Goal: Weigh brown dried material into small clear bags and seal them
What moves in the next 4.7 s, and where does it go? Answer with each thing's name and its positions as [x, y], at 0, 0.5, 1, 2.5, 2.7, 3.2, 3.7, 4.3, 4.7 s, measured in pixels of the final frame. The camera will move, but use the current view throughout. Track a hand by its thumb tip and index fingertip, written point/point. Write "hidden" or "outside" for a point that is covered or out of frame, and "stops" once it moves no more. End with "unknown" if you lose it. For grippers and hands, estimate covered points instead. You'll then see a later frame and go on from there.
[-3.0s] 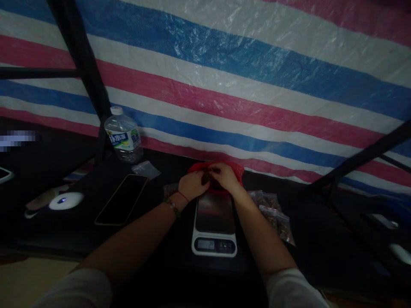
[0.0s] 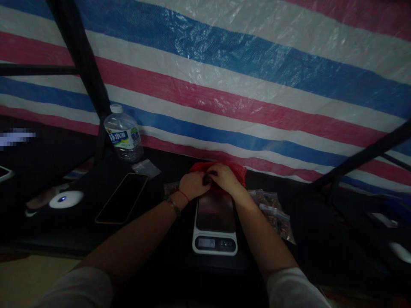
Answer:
small clear cup: [206, 180] [206, 179] [206, 179] [222, 183] [222, 200] [217, 203] stops
small clear zip bag of brown material: [171, 189] [171, 189] [171, 189] [171, 189] [171, 189] [187, 187] [185, 179] [176, 173] [193, 181]
left hand: [210, 183]/[205, 181] [210, 183]/[205, 180] [210, 182]/[204, 180] [203, 169]/[202, 167] [194, 156]/[191, 163] [192, 199]/[186, 183] [193, 183]/[187, 176] [185, 175]/[181, 168] [201, 185]/[197, 172]
right hand: [211, 175]/[206, 174] [212, 176]/[205, 172] [217, 174]/[211, 173] [219, 188]/[219, 181] [219, 206]/[218, 199] [256, 236]/[252, 222] [259, 238]/[247, 222] [248, 191]/[240, 185] [221, 199]/[216, 187]

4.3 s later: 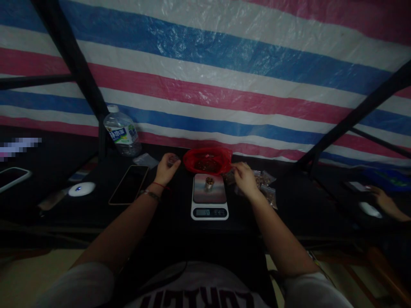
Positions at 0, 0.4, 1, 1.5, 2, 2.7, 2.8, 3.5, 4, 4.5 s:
small clear cup: [209, 183] [209, 182] [216, 170] [218, 167] [207, 166] [197, 163] [200, 164] [211, 186] stops
small clear zip bag of brown material: [171, 160] [186, 163] [191, 165] [191, 166] [195, 168] [190, 168] [191, 167] [183, 170] [200, 160] [215, 151]
left hand: [180, 162]/[175, 157] [194, 168]/[189, 158] [198, 171]/[195, 163] [198, 171]/[196, 164] [203, 175]/[200, 166] [200, 171]/[198, 164] [200, 171]/[198, 166] [182, 156]/[194, 163] [204, 163]/[207, 159] [213, 144]/[213, 146]
right hand: [235, 170]/[228, 166] [211, 177]/[207, 168] [212, 173]/[212, 160] [213, 170]/[215, 162] [203, 171]/[205, 161] [200, 168]/[192, 155] [204, 170]/[196, 155] [197, 168]/[191, 159] [208, 156]/[204, 152] [220, 144]/[218, 146]

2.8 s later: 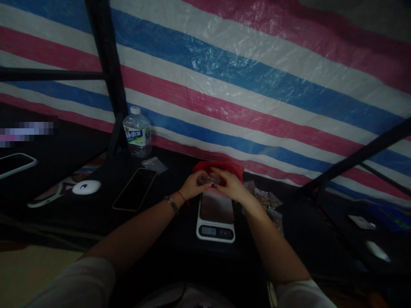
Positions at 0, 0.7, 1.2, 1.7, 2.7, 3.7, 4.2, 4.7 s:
small clear cup: [213, 178] [221, 201] stops
small clear zip bag of brown material: [204, 181] [195, 183] [213, 176] [229, 171] [228, 168] [235, 176] [265, 224] [253, 219]
left hand: [211, 185]/[209, 179] [195, 167]/[206, 175] [218, 178]/[220, 173] [231, 160]/[230, 162] [229, 156]/[226, 159] [236, 165]/[231, 168] [262, 209]/[268, 207] [253, 209]/[253, 204]
right hand: [216, 185]/[211, 168] [210, 182]/[205, 172] [223, 171]/[220, 166] [237, 161]/[234, 162] [238, 160]/[235, 159] [248, 168]/[247, 170] [287, 208]/[290, 207] [275, 222]/[280, 215]

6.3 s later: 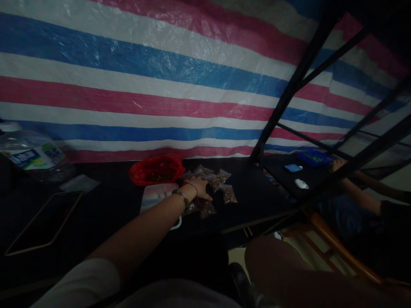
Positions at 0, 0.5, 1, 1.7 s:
small clear zip bag of brown material: [229, 194] [221, 190] [219, 196] [214, 191]
left hand: [213, 200]/[208, 183] [220, 188]/[215, 176] [208, 188]/[202, 181] [206, 214]/[206, 205]

